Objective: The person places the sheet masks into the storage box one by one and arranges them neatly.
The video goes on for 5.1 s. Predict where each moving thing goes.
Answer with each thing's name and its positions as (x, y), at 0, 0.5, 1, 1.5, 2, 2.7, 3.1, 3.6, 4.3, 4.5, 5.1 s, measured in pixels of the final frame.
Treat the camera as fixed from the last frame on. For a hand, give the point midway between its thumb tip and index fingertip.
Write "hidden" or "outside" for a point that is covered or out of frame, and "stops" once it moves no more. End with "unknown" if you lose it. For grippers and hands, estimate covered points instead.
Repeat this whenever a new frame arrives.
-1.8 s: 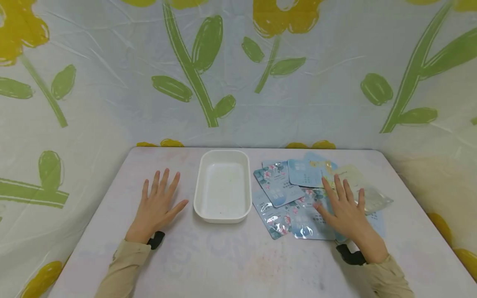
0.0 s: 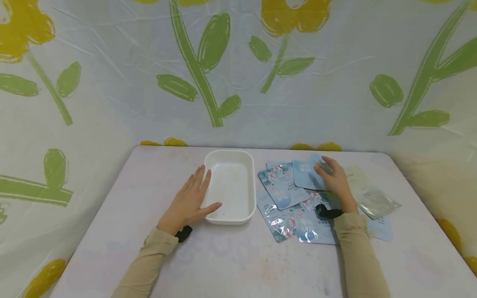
light blue sheet mask packet with yellow floral edge: (315, 175) (316, 175) (316, 176) (317, 175) (322, 171) (329, 165) (322, 159) (306, 153) (280, 155) (271, 156) (252, 164)
right hand: (327, 162) (318, 170) (320, 170) (328, 170) (343, 160) (349, 156) (342, 151) (327, 147) (301, 149) (293, 150) (271, 157)

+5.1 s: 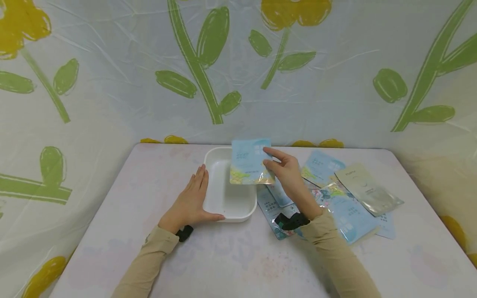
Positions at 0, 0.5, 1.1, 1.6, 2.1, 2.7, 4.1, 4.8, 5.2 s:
light blue sheet mask packet with yellow floral edge: (252, 161) (235, 175) (231, 180) (224, 184) (225, 186) stops
right hand: (272, 154) (254, 167) (247, 174) (243, 177) (241, 175) (239, 174) (286, 154) (300, 161) (296, 169)

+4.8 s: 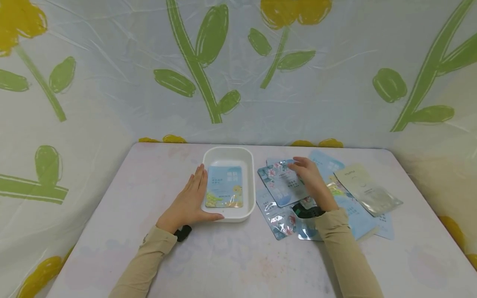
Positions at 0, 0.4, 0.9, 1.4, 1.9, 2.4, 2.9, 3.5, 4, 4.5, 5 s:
blue sheet mask packet with pink flowers: (283, 183) (282, 183) (282, 183) (282, 183) (284, 183) (285, 181) (286, 176) (281, 170) (267, 165) (250, 164) (232, 171)
right hand: (299, 161) (295, 169) (293, 172) (291, 175) (294, 177) (296, 175) (298, 168) (294, 161) (281, 156) (264, 153) (247, 164)

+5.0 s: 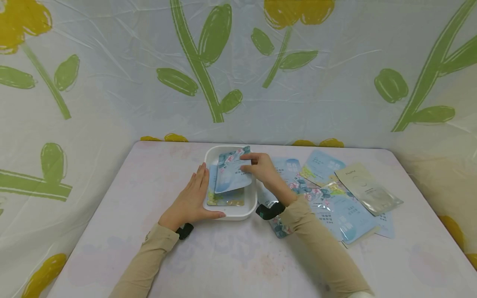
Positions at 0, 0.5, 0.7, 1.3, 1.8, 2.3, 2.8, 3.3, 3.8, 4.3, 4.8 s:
blue sheet mask packet with pink flowers: (234, 170) (226, 179) (225, 181) stops
right hand: (248, 163) (240, 172) (240, 174) (239, 175) (238, 181) (234, 194) (236, 195) (232, 194) (237, 184) (265, 172) (312, 168)

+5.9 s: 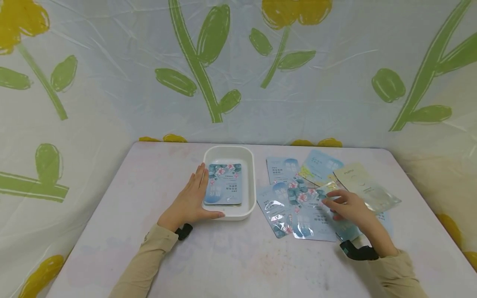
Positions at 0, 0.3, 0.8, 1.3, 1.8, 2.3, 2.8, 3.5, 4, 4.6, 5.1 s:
blue sheet mask packet with pink flowers: (311, 209) (310, 209) (309, 209) (309, 212) (312, 210) (310, 208) (308, 201) (296, 184) (285, 176) (264, 169) (247, 168)
right hand: (332, 199) (325, 204) (323, 206) (324, 204) (321, 202) (321, 201) (322, 192) (311, 177) (300, 168) (280, 160) (262, 159)

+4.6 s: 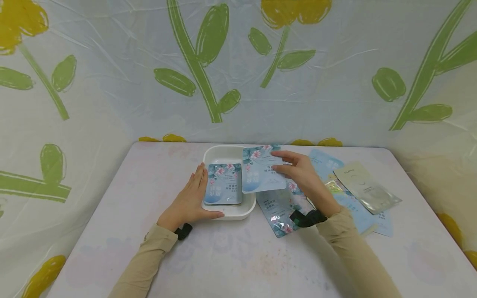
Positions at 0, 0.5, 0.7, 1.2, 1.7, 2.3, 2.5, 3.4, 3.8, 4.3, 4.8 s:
blue sheet mask packet with pink flowers: (263, 169) (246, 168) (238, 169) (227, 178) (223, 181) stops
right hand: (280, 160) (262, 159) (256, 161) (244, 170) (242, 174) (241, 177) (239, 177) (247, 168) (268, 162) (294, 170) (293, 189)

